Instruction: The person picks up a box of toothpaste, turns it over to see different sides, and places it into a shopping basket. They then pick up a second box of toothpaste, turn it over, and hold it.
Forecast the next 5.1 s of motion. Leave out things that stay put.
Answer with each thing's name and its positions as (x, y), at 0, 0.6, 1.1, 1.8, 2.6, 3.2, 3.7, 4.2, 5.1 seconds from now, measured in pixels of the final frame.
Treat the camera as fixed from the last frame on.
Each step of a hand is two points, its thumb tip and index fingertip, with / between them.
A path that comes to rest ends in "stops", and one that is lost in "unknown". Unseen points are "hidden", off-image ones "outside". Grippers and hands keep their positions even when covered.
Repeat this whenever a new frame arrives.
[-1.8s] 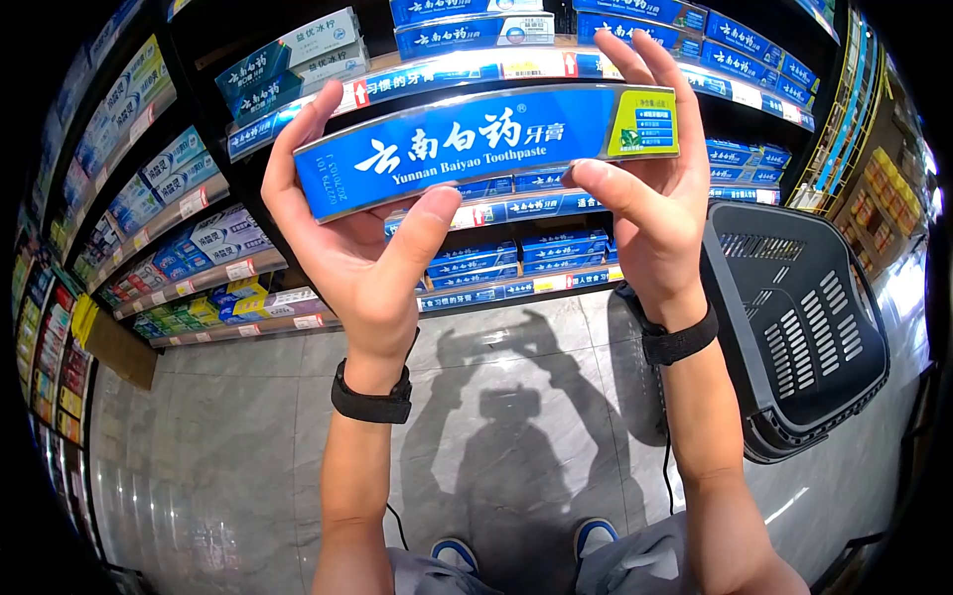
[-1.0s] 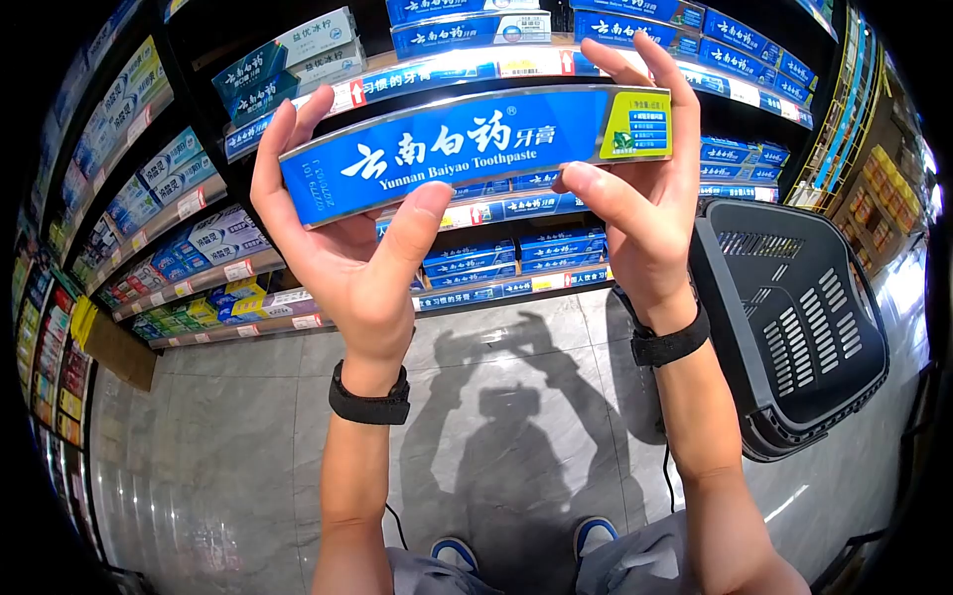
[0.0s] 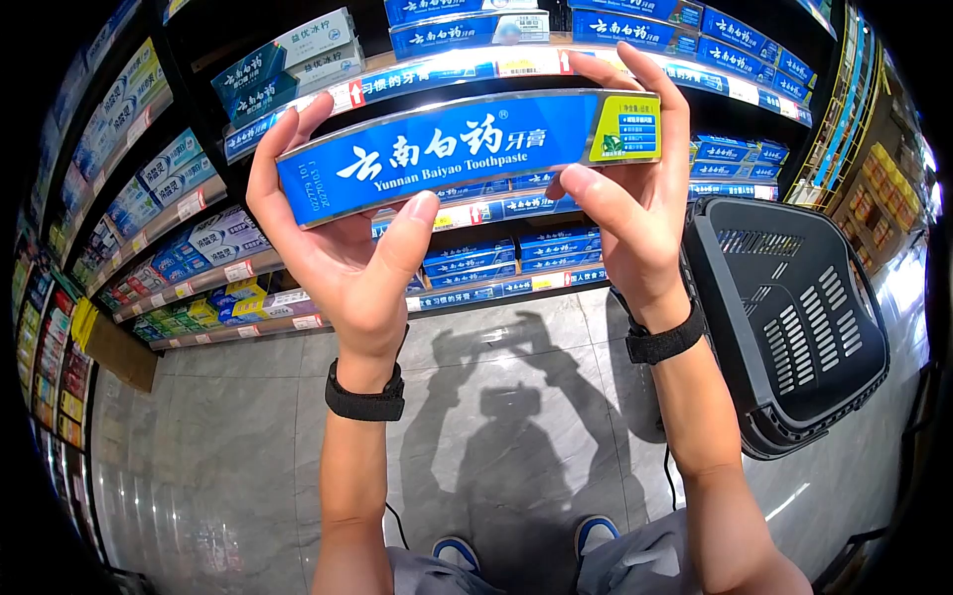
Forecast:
right hand: (575, 180)/(622, 47) (561, 177)/(624, 50) (560, 177)/(623, 51) (565, 179)/(620, 51) (567, 179)/(620, 52) (559, 181)/(617, 53) (551, 182)/(621, 56) (548, 181)/(618, 58) unknown

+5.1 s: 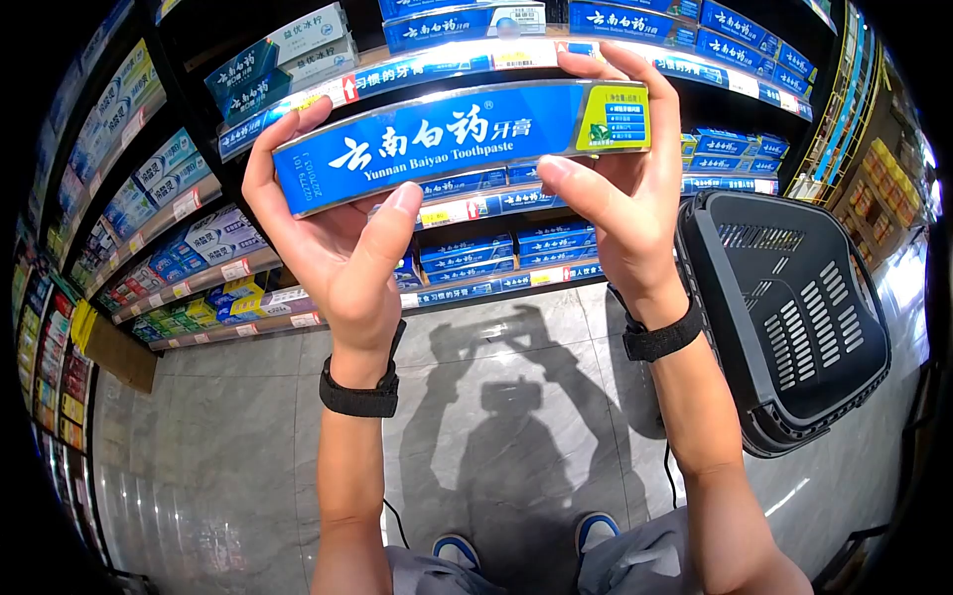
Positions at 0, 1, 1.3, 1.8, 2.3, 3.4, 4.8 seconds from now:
blue toothpaste box with green end: (460, 138) (462, 138) (463, 139) (464, 140) (464, 140) (462, 139) (479, 157)
left hand: (407, 187)/(286, 110) (406, 189)/(289, 109) (408, 191)/(289, 110) (409, 190)/(299, 105) (411, 189)/(295, 110) (409, 190)/(298, 107) (418, 198)/(318, 112)

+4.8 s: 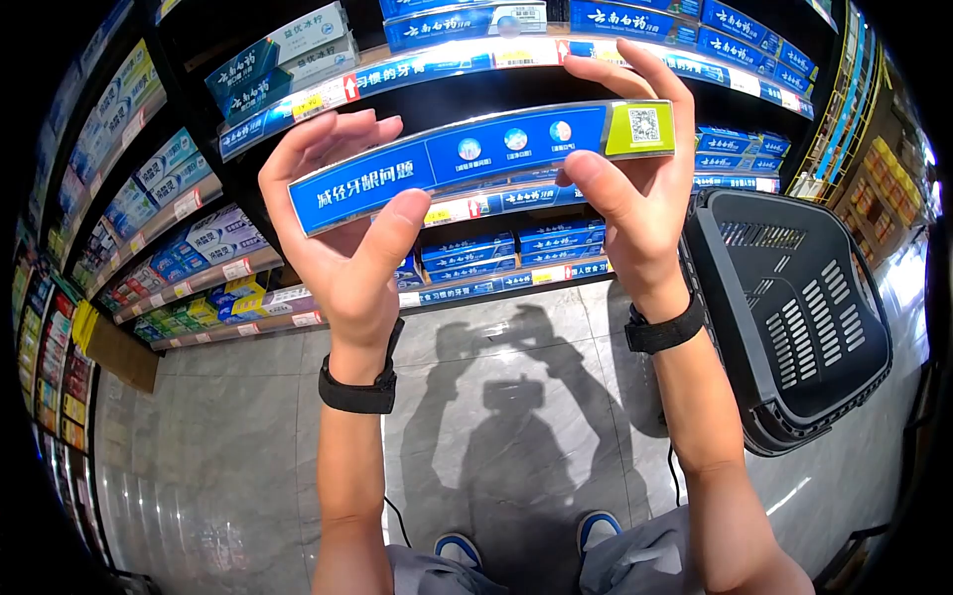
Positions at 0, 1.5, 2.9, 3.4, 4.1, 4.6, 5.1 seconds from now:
blue toothpaste box with green end: (481, 155) (466, 141) (436, 216) (485, 286) (536, 181) (568, 135) (550, 137)
left hand: (420, 196)/(319, 110) (388, 175)/(313, 120) (483, 230)/(484, 128) (544, 260)/(566, 213) (490, 181)/(500, 174) (509, 199)/(510, 189) (528, 208)/(510, 185)
right hand: (572, 166)/(621, 40) (559, 151)/(579, 73) (511, 186)/(549, 75) (520, 212)/(512, 116) (573, 188)/(558, 147) (589, 139)/(572, 113) (575, 147)/(554, 123)

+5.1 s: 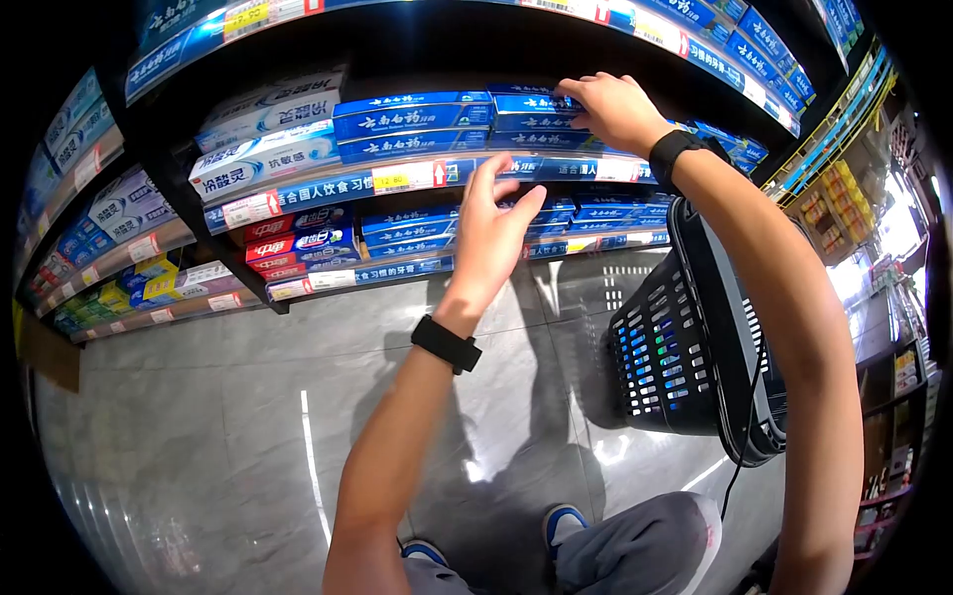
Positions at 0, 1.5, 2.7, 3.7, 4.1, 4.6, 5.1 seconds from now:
left hand: (534, 187)/(506, 153) (506, 118)/(497, 90) (708, 325)/(736, 281) (713, 364)/(729, 322) (715, 362)/(728, 318) (718, 360)/(742, 303) (682, 311)/(680, 304)
right hand: (580, 120)/(559, 86) (605, 133)/(591, 97) (766, 244)/(763, 235) (678, 343)/(676, 349) (675, 342)/(674, 349) (695, 328)/(694, 337) (787, 287)/(789, 275)

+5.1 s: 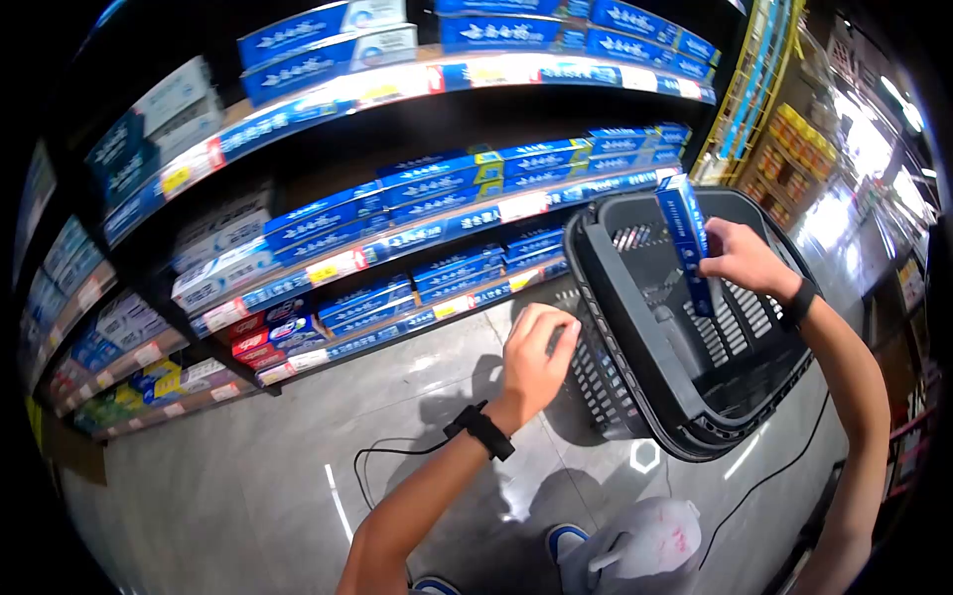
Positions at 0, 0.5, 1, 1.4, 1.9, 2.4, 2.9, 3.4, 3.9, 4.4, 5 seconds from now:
blue toothpaste box with white end: (689, 245) (374, 203) (105, 257) (158, 212) (150, 191) (207, 159) (239, 181) (195, 265) (196, 256) (207, 246) (183, 268)
left hand: (572, 329)/(569, 322) (346, 291)/(310, 206) (84, 298)/(101, 258) (86, 291)/(85, 239) unknown
right hand: (700, 267)/(705, 252) (529, 256)/(488, 132) (142, 98)/(208, 43) (266, 117)/(308, 74) (644, 23)/outside (669, 84)/(606, 2) (599, 83)/(581, 14) (354, 287)/outside (339, 294)/outside (342, 271)/outside (416, 258)/outside

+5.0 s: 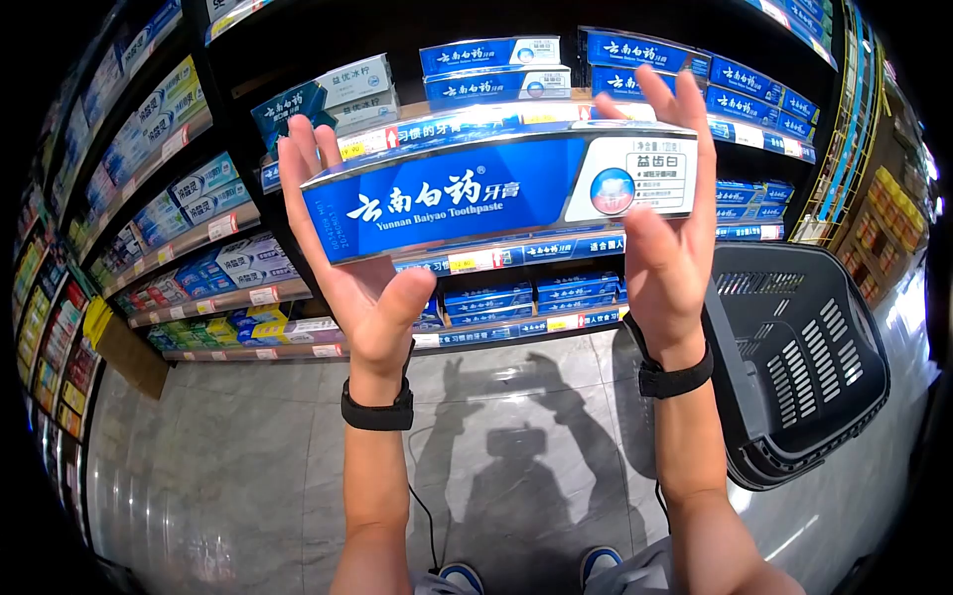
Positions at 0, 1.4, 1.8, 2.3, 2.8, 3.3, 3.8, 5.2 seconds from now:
left hand: (433, 280)/(277, 143) (464, 246)/(310, 136) (463, 246)/(305, 135) (455, 242)/(301, 133) (457, 241)/(307, 137) (458, 241)/(304, 138) (459, 245)/(301, 141) (464, 236)/(315, 139)

